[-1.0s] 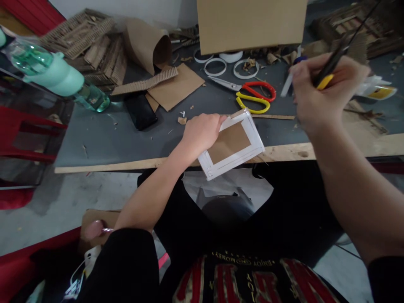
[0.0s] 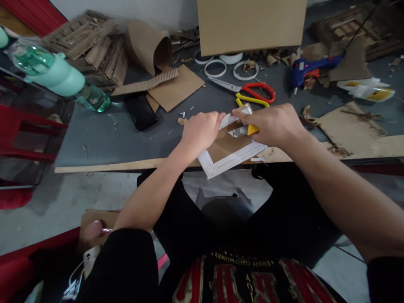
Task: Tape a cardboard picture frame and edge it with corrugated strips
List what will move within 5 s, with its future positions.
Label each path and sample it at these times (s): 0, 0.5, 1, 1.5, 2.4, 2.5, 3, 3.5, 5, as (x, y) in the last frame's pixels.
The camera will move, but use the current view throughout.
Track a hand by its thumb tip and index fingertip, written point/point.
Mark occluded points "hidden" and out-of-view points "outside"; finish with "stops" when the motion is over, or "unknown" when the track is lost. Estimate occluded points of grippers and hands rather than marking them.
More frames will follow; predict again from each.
white-taped cardboard picture frame: (230, 142) (222, 155) (233, 129) (234, 89) (218, 103) (219, 104) (223, 111) stops
yellow utility knife: (252, 130) (252, 145) (274, 100) (283, 103) (275, 121) (274, 122) (271, 128) stops
left hand: (220, 114)/(215, 126) (224, 122)/(216, 138) (217, 101)/(216, 113) (218, 97)/(217, 96) (213, 99)/(212, 93) (215, 100)/(213, 94) (217, 107)/(211, 100) (218, 104)/(210, 101) (216, 104)/(209, 99)
right hand: (253, 126)/(233, 111) (232, 140)/(233, 145) (242, 103)/(251, 101) (261, 88)/(249, 95) (255, 122)/(249, 117) (253, 123)/(251, 116) (252, 128)/(251, 121) stops

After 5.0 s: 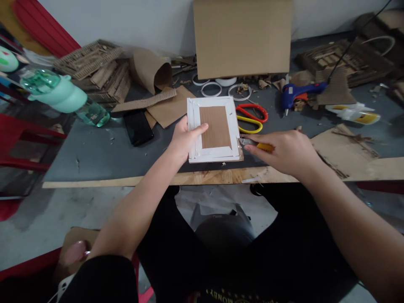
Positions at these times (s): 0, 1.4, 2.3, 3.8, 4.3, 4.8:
white-taped cardboard picture frame: (215, 128) (215, 133) (209, 134) (203, 122) stops
yellow utility knife: (264, 146) (260, 130) hidden (245, 147) stops
white tape backing strip: hidden (242, 129) hidden (276, 122) stops
left hand: (210, 123)/(203, 118) (212, 127)/(206, 120) (207, 129)/(202, 120) (197, 118)/(191, 113) stops
right hand: (244, 145)/(244, 138) (246, 131)/(244, 130) unknown

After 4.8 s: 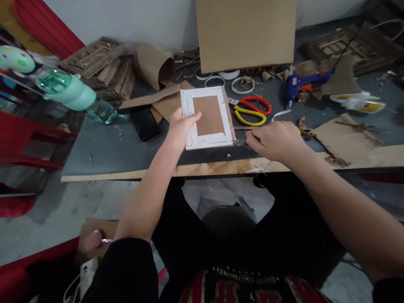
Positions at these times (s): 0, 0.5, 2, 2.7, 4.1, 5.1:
white-taped cardboard picture frame: (208, 117) (208, 117) (206, 115) (205, 114) (214, 104) (215, 105)
yellow utility knife: (249, 141) (248, 140) (249, 135) (256, 119) (253, 123) (265, 115)
left hand: (204, 113)/(197, 108) (203, 113)/(196, 108) (200, 111)/(193, 109) (201, 110)/(193, 108) (224, 121)/(192, 96) (221, 117)/(202, 109)
right hand: (246, 133)/(255, 147) (246, 132)/(254, 146) (247, 129)/(252, 143) (243, 118)/(250, 127) (235, 126)/(238, 130) (250, 106)/(247, 122)

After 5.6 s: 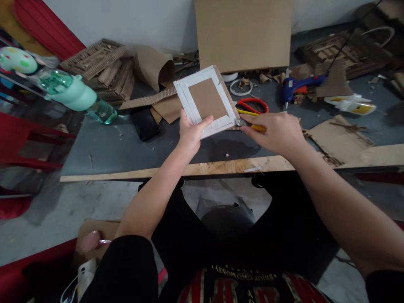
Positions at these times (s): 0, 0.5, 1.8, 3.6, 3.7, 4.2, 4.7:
white-taped cardboard picture frame: (207, 101) (205, 101) (208, 103) (198, 99) (196, 98) (202, 102) (211, 102)
yellow utility knife: (258, 127) (257, 129) (264, 119) (297, 111) (263, 169) (251, 171) (260, 124)
white tape backing strip: hidden hidden (243, 120) (262, 105) (249, 191) hidden hidden
left hand: (216, 116)/(194, 107) (215, 116)/(192, 107) (213, 115)/(196, 107) (204, 117)/(188, 99) (203, 114)/(186, 98) (207, 118)/(191, 102) (219, 120)/(200, 104)
right hand: (241, 128)/(238, 116) (242, 129)/(238, 118) (243, 118)/(243, 114) (263, 118)/(271, 121) (252, 188)/(261, 183) (250, 185)/(246, 183) (235, 123)/(244, 126)

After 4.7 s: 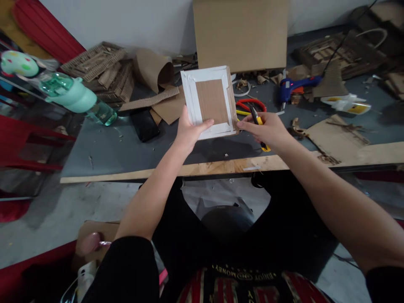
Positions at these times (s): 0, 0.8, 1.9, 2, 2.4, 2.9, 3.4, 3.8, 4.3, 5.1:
white-taped cardboard picture frame: (210, 103) hidden (225, 123) (224, 121) (223, 121) (223, 131) (215, 135) (217, 153) (223, 150) (225, 148)
yellow utility knife: (259, 124) (246, 133) (269, 122) (270, 122) (268, 121) (274, 119) (270, 112) (260, 122) (239, 117) (242, 117)
right hand: (234, 123)/(243, 126) (236, 140)/(243, 139) (244, 115)/(257, 117) (246, 118)/(255, 119) (250, 121)/(252, 122) (248, 114)/(253, 117) (252, 112)/(256, 114) (255, 128)/(251, 122) (238, 118)/(229, 115) (247, 119)/(240, 124)

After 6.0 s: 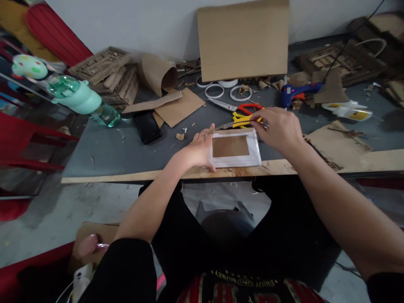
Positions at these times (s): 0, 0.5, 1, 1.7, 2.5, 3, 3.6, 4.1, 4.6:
narrow corrugated cardboard strip: (237, 125) (231, 127) (227, 129) (228, 129) (228, 131) stops
left hand: (214, 172)/(214, 126) (206, 129)/(209, 128) (200, 130)/(202, 132) (198, 131)/(201, 133) (200, 133)/(203, 136) (201, 133)/(204, 136) (206, 136)/(211, 135) stops

